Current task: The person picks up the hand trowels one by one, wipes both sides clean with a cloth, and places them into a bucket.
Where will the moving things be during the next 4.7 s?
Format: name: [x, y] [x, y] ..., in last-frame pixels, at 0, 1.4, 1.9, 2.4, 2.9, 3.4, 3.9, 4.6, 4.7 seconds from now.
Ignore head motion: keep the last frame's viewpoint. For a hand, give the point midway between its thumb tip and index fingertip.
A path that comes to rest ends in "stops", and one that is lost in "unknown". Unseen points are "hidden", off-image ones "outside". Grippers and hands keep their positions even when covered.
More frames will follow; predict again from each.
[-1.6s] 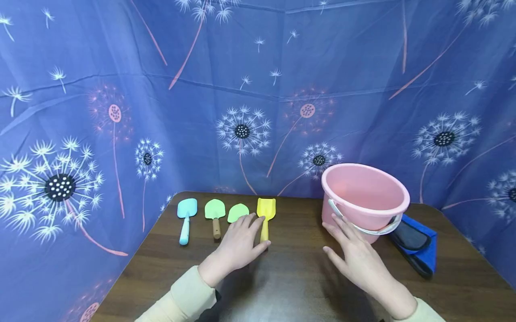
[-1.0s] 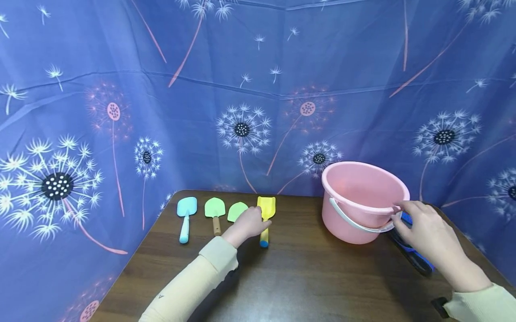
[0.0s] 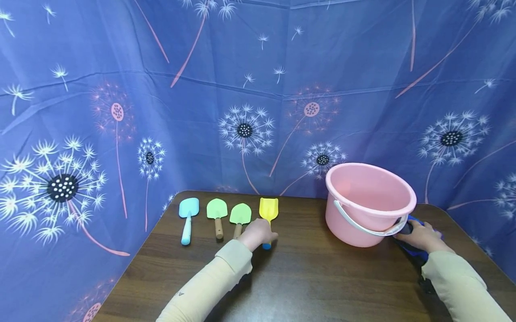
yellow plastic trowel: [268, 217] [269, 218] [263, 213] [263, 207] [269, 202] [275, 203] [281, 211] [268, 230] [267, 231]
blue and gray cloth: hidden [422, 234] [432, 220] [446, 200] [438, 188] [406, 177] [363, 185] [317, 220] [313, 224]
left hand: [277, 240] [271, 231] [265, 227] [261, 221] [261, 217] [265, 216] [270, 224] [270, 242] [267, 242]

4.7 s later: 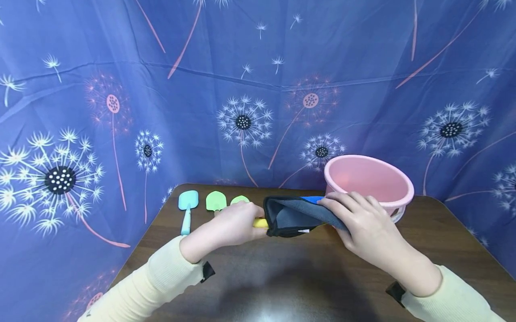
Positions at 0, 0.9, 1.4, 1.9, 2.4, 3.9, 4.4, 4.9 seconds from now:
yellow plastic trowel: [265, 223] [265, 228] [271, 231] [270, 230] [263, 232] [285, 222] stops
blue and gray cloth: [310, 215] [307, 229] [313, 233] [322, 230] [335, 232] [315, 197] [301, 205] [300, 209]
left hand: [266, 234] [265, 239] [265, 240] [254, 239] [244, 241] [270, 231] [277, 227] [278, 229]
right hand: [330, 210] [324, 232] [337, 232] [350, 230] [364, 229] [335, 197] [321, 209] [318, 221]

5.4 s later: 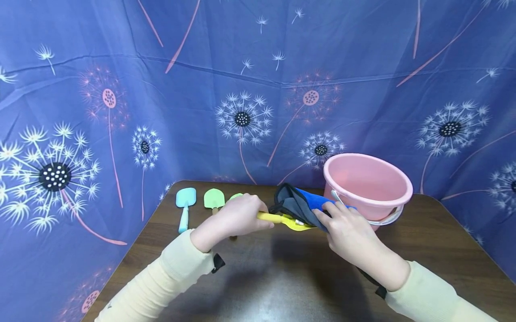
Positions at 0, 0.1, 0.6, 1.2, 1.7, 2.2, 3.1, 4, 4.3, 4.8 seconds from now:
yellow plastic trowel: [286, 221] [283, 220] [275, 221] [265, 220] [261, 223] [266, 221] [277, 219] [267, 220] [269, 223] [274, 225]
blue and gray cloth: [306, 207] [310, 206] [317, 208] [329, 211] [341, 205] [330, 195] [302, 199] [295, 212] [295, 215] [305, 215]
left hand: [273, 227] [271, 227] [263, 228] [247, 230] [244, 233] [251, 230] [260, 224] [264, 226] [264, 230] [262, 231]
right hand: [327, 219] [329, 219] [339, 221] [352, 219] [364, 211] [354, 198] [322, 199] [311, 220] [314, 223] [327, 224]

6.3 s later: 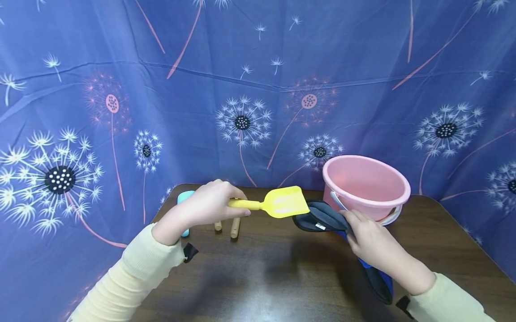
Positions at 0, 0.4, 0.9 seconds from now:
yellow plastic trowel: [267, 206] [274, 198] [288, 194]
blue and gray cloth: [337, 223] [336, 236] [319, 238]
left hand: [251, 215] [258, 208] [274, 203]
right hand: [350, 225] [340, 222] [319, 211]

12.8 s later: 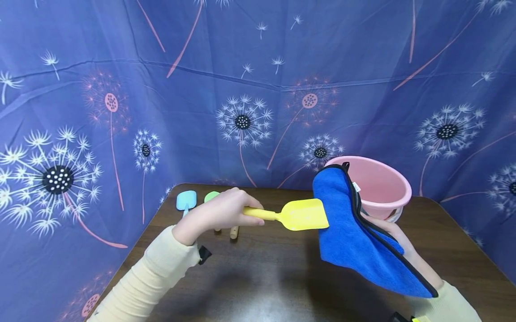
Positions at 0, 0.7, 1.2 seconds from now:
yellow plastic trowel: [284, 216] [267, 202] [271, 169]
left hand: [266, 224] [252, 212] [259, 180]

